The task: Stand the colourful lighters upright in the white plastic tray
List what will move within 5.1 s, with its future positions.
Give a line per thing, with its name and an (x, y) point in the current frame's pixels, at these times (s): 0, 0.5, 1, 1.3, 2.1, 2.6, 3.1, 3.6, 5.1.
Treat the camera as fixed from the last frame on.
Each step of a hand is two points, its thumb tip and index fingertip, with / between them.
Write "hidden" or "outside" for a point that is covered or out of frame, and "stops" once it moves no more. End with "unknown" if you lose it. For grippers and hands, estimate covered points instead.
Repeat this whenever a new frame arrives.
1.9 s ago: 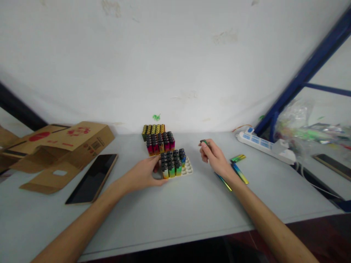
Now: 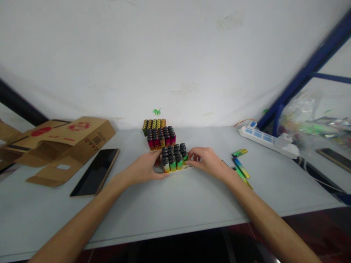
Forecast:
green and yellow lighter: (240, 153) (240, 153) (214, 142) (200, 150) (202, 148) (203, 152) (190, 155) (187, 160) (184, 164)
right hand: (186, 163)/(188, 160) (237, 143)/(243, 144) (211, 141)/(210, 136) (195, 150)/(194, 143) (194, 147)/(200, 157) (192, 150)/(204, 158) (189, 152)/(191, 156) (188, 161)/(192, 155) (224, 176)/(224, 161)

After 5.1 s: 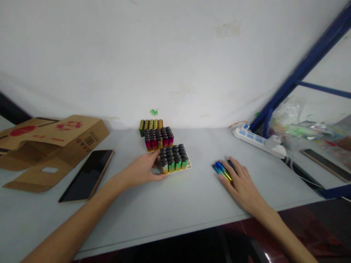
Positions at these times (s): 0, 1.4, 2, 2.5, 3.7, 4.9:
blue and yellow lighter: (233, 167) (213, 131) (210, 145) hidden (190, 152) (187, 151)
blue and yellow lighter: (224, 170) (203, 153) (203, 153) (203, 153) hidden (201, 155)
right hand: (221, 177)/(220, 162) (210, 132)/(208, 133) (200, 141)/(207, 151) unknown

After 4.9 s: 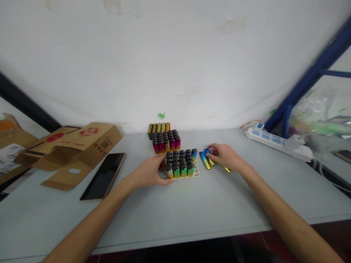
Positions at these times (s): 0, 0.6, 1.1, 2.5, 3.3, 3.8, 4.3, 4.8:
blue and yellow lighter: (210, 157) (209, 145) (215, 147) (197, 156) stops
green and yellow lighter: (227, 169) (227, 169) (227, 169) (227, 169) (227, 169) (219, 156) (215, 143) (222, 144)
right hand: (207, 155)/(207, 151) (209, 141)/(205, 143) (211, 138)/(215, 152) (198, 159)/(195, 156) (214, 149)/(217, 148) (209, 149)/(211, 150) (207, 143)/(206, 144) (212, 143)/(218, 151)

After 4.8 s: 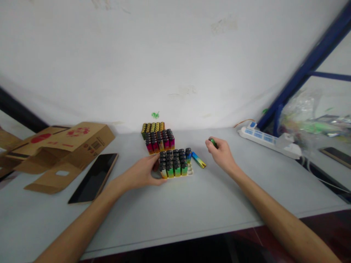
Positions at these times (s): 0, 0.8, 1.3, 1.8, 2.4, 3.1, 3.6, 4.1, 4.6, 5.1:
green and yellow lighter: (213, 143) (195, 154) (192, 160) (189, 159) (189, 159) (189, 159) (189, 159) (189, 159) (189, 159) hidden
blue and yellow lighter: (199, 159) (199, 159) (199, 159) (199, 159) (205, 145) (211, 144) (215, 139) (198, 157) (193, 162) (191, 160)
right hand: (205, 142)/(211, 150) (193, 155)/(192, 152) (191, 163)/(192, 158) (191, 161)/(195, 160) (201, 148)/(202, 150) (202, 141)/(214, 152) (206, 137)/(210, 144) (198, 156)/(196, 155) (193, 164)/(192, 160) (189, 169)/(191, 158)

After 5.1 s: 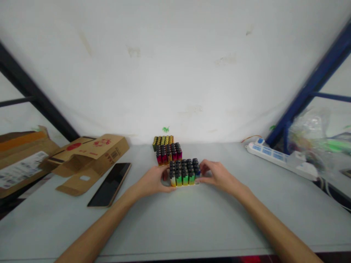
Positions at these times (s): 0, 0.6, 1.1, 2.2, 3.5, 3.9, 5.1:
white plastic tray of green and blue lighters: (184, 173) (172, 169) (171, 166) (190, 169) stops
tray of pink lighters: (169, 153) (169, 151) (169, 149) (187, 149) stops
blue and yellow lighter: (197, 173) (186, 165) (184, 165) (202, 171) (201, 172) (201, 171) (201, 168)
left hand: (175, 189)/(171, 176) (165, 184)/(161, 174) (164, 181)/(164, 160) (181, 183)/(180, 163) (185, 185)/(176, 158) (185, 179)/(178, 153) (170, 160)/(174, 153)
right hand: (195, 182)/(198, 171) (180, 182)/(183, 157) (175, 181)/(176, 153) (193, 185)/(193, 156) (207, 155)/(198, 153) (210, 150)/(200, 149) (206, 148)/(198, 147)

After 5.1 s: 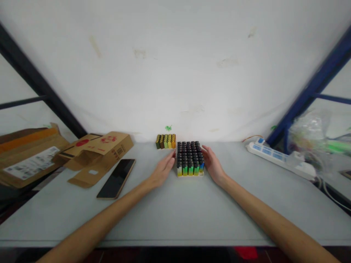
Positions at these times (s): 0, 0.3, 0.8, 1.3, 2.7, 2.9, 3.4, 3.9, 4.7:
white plastic tray of green and blue lighters: (190, 165) (191, 165) (190, 166) (190, 168) (184, 171) (183, 173) (183, 172) (186, 174) (191, 176)
left hand: (173, 157)/(176, 151) (179, 152)/(182, 147) unknown
right hand: (207, 147)/(199, 145) (203, 146)/(196, 142) (201, 142)/(195, 140) unknown

